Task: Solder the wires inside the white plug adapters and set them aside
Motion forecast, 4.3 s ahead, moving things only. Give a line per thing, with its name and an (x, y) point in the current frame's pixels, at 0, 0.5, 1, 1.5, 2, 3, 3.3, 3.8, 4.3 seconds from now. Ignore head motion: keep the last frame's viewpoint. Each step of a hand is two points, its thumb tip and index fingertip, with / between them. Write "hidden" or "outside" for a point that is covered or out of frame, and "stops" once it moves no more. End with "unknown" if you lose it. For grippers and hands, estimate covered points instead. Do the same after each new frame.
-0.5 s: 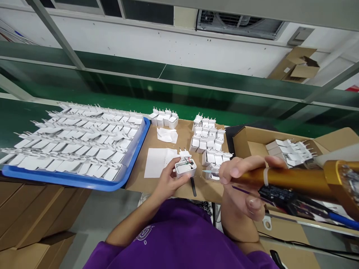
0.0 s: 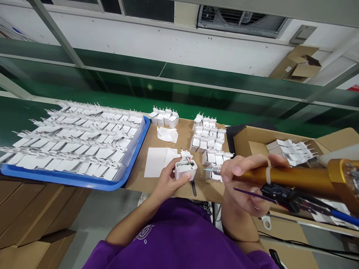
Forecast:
gold dispensing tool with needle tip: (311, 180) (310, 177) (309, 177) (295, 157) (278, 138) (283, 145) (286, 146) (289, 147) (289, 148)
white plug adapter: (185, 170) (184, 173) (183, 176) (182, 179) (179, 177) (176, 175) (176, 177) (180, 174) (183, 180)
left hand: (189, 174)/(186, 161) (189, 173)/(188, 166) (187, 175)/(186, 170) (188, 185)/(189, 170) (187, 186)/(186, 170) (180, 183)/(177, 170) (184, 180)/(180, 169) (183, 180)/(187, 167) (186, 184)/(191, 178)
right hand: (254, 191)/(277, 157) (253, 189)/(277, 154) (253, 189)/(276, 155) (241, 169)/(262, 139) (235, 152)/(250, 125) (241, 157)/(256, 131) (241, 159)/(257, 133) (243, 161)/(260, 136) (243, 160)/(262, 135)

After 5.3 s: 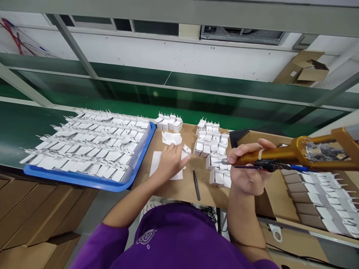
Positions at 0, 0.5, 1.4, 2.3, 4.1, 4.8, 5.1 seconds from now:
gold dispensing tool with needle tip: (289, 153) (301, 160) (297, 160) (297, 162) hidden (309, 181) (308, 180)
white plug adapter: (185, 152) (185, 125) hidden (183, 128) stops
white plug adapter: (201, 125) (201, 125) (193, 127) (189, 179) (204, 175) (205, 174) (202, 171)
left hand: (187, 156)/(184, 147) (187, 127)/(185, 118) (195, 139)/(191, 121) (184, 182)/(185, 176) (211, 181)/(207, 169) (215, 181)/(208, 169) (209, 178)/(205, 167)
right hand: (249, 165)/(262, 142) (255, 170)/(267, 147) (255, 170)/(268, 146) (253, 173)/(268, 148) unknown

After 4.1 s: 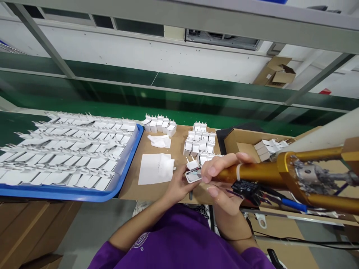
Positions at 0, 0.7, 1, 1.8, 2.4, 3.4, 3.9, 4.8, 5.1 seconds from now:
gold dispensing tool with needle tip: hidden (278, 172) (280, 171) (246, 93) (260, 116) stops
white plug adapter: (193, 174) (193, 174) (191, 171) (160, 188) (155, 181) (160, 196) (164, 193) stops
crumpled white wiping tissue: (159, 141) (159, 141) (159, 141) (159, 141) (156, 141) (174, 179) (179, 182) (181, 181) (181, 177)
left hand: (200, 180)/(196, 168) (203, 179)/(197, 168) (198, 177)/(193, 166) (160, 193)/(158, 183) (152, 188)/(154, 175) (159, 204)/(166, 184) (165, 202)/(169, 183) (166, 198)/(167, 185) (163, 197)/(167, 185)

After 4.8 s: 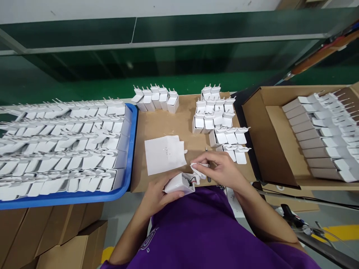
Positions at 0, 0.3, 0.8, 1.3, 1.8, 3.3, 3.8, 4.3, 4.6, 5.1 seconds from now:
white plug adapter: (180, 185) (174, 182) (170, 180) (171, 181) (171, 183) (162, 199) (162, 187) (182, 109) (178, 96) hidden
crumpled white wiping tissue: (199, 170) (195, 161) (195, 161) (197, 159) (198, 159) (201, 157) stops
left hand: (183, 190)/(181, 172) (179, 186)/(180, 171) (179, 185)/(179, 171) (179, 184)/(179, 170) (178, 183)/(178, 170) (168, 182)/(177, 172) (173, 182)/(169, 171) (184, 113)/(182, 108) (182, 105)/(183, 102) (203, 94)/(204, 75)
right hand: (193, 164)/(192, 164) (190, 152)/(188, 153) (192, 150)/(189, 150) (191, 147)/(190, 149) (192, 148)/(189, 150) (187, 188)/(179, 184) (190, 178)/(179, 166) (231, 162)/(224, 160) (242, 164)/(237, 162) (296, 66)/outside

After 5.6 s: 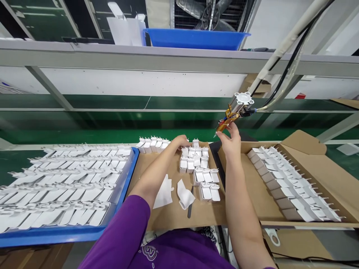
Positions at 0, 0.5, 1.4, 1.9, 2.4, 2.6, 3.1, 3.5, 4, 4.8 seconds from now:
gold dispensing tool with needle tip: (230, 118) (221, 120) (239, 159) (253, 183) (256, 183) (254, 183) (253, 185) (249, 181) (250, 180) (257, 177)
white plug adapter: hidden hidden (173, 212) (180, 200) (181, 197) (181, 197) (185, 195) (187, 194) (186, 194) (170, 196)
right hand: (218, 131)/(227, 120) (209, 136)/(216, 124) (204, 184)/(216, 169) (202, 218)/(219, 173) (198, 202)/(217, 177) (199, 201)/(217, 176) (193, 210)/(214, 177) (190, 205)/(211, 174) (190, 204)/(212, 172) (220, 203)/(222, 166)

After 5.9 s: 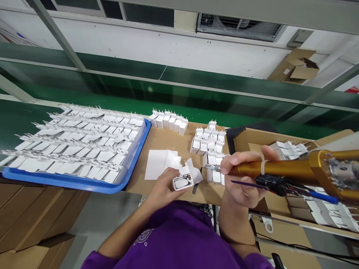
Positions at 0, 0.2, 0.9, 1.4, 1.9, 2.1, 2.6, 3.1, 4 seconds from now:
white plug adapter: (182, 181) (179, 184) (182, 178) (181, 184) (186, 188) (188, 188) (191, 188) (190, 186) (158, 130)
left hand: (186, 186)/(185, 179) (181, 190)/(182, 180) (182, 181)/(188, 177) (186, 187)/(190, 177) (190, 192)/(193, 183) (190, 190)/(194, 184) (192, 187)/(192, 182) (190, 189)/(190, 181) (188, 147)/(184, 131)
right hand: (244, 176)/(267, 148) (244, 175)/(266, 149) (244, 177)/(266, 150) (243, 177)/(268, 150) (244, 174)/(268, 148) (244, 175)/(269, 149) (243, 175)/(268, 148) (244, 173)/(269, 149) (253, 175)/(275, 152)

